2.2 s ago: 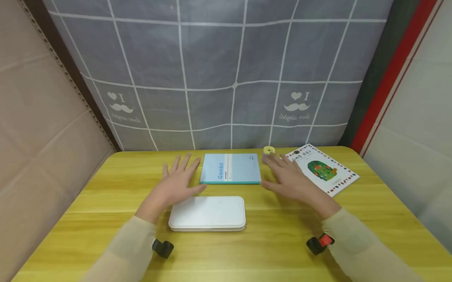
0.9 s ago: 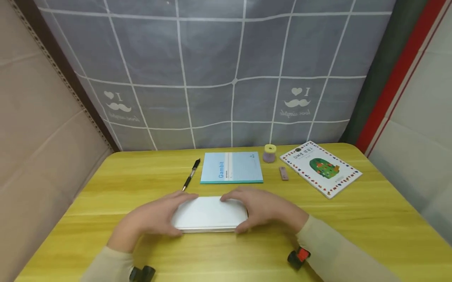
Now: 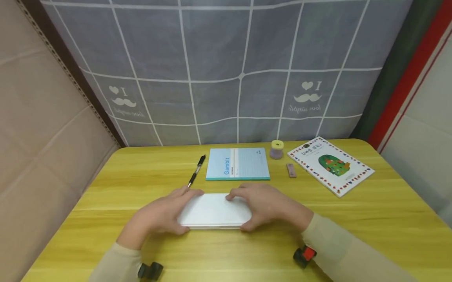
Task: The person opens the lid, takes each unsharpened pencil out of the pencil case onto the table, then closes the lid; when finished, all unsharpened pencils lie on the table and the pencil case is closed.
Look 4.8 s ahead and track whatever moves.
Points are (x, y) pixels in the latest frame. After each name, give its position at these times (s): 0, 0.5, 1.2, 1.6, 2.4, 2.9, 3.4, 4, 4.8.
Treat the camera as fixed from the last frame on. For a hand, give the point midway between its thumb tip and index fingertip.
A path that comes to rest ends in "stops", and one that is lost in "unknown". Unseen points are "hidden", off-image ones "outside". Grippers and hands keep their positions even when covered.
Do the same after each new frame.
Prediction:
white pencil case: (214, 211) (214, 211) (213, 212) (213, 211) (214, 208) (214, 199) stops
left hand: (195, 212) (195, 213) (194, 213) (192, 214) (183, 202) (179, 199) (183, 202) stops
right hand: (233, 216) (234, 216) (234, 217) (235, 213) (241, 194) (241, 170) (248, 179) (245, 175) (233, 209)

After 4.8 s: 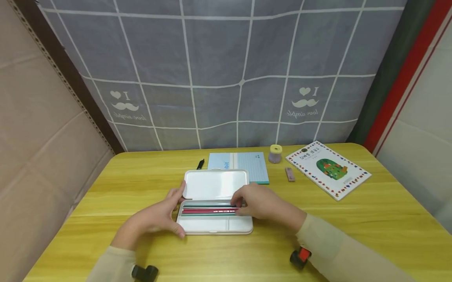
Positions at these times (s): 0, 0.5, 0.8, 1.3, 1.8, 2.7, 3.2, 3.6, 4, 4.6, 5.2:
red pencil: (214, 211) (214, 212) (213, 211) (219, 203) (239, 193) (281, 194) (283, 193) stops
right hand: (233, 212) (234, 215) (233, 214) (243, 201) (264, 194) (302, 191) (304, 193) (305, 193) (302, 188) (260, 193) (238, 211)

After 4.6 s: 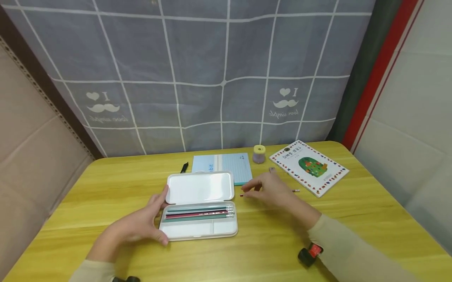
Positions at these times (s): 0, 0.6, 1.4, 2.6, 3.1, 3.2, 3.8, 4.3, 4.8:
red pencil: (198, 214) (198, 214) (198, 214) (228, 202) (243, 199) (245, 199) (265, 198) (269, 198) (270, 198)
right hand: (244, 194) (222, 213) (221, 217) (250, 201) (265, 198) (267, 198) (287, 197) stops

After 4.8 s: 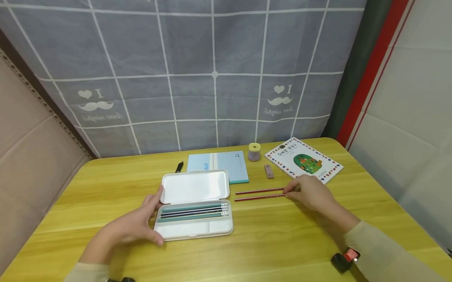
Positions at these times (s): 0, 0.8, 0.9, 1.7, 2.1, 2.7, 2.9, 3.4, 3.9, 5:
dark green pencil: (194, 211) (194, 211) (194, 211) (194, 211) (193, 214) (193, 214) (192, 213) (193, 214) (200, 208) (245, 202)
right hand: (285, 196) (252, 192) (243, 194) (219, 210) (217, 212) (216, 214) (216, 213) (216, 212) (226, 206) (270, 201)

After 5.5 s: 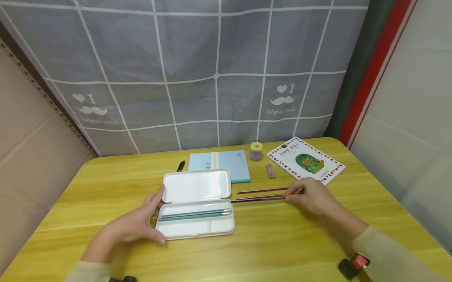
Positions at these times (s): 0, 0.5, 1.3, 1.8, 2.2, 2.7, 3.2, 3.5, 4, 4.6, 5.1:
dark green pencil: (262, 200) (269, 203) (269, 204) (274, 204) stops
teal pencil: (196, 213) (196, 213) (196, 213) (196, 213) (196, 213) (196, 213) (195, 212) (195, 212) (195, 212) (200, 209) (208, 211)
right hand: (287, 200) (292, 203) (291, 202) (273, 195) (244, 197) (220, 210) (218, 212) (218, 213) (218, 212) (225, 208) (239, 209)

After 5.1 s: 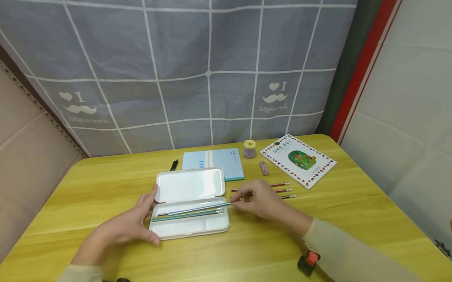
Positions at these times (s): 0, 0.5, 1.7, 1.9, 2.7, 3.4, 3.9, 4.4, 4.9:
teal pencil: (202, 208) (229, 207) (264, 205) (264, 206) (264, 206) (276, 205) stops
right hand: (232, 206) (254, 208) (289, 204) (289, 204) (287, 203) (237, 199) (214, 208) stops

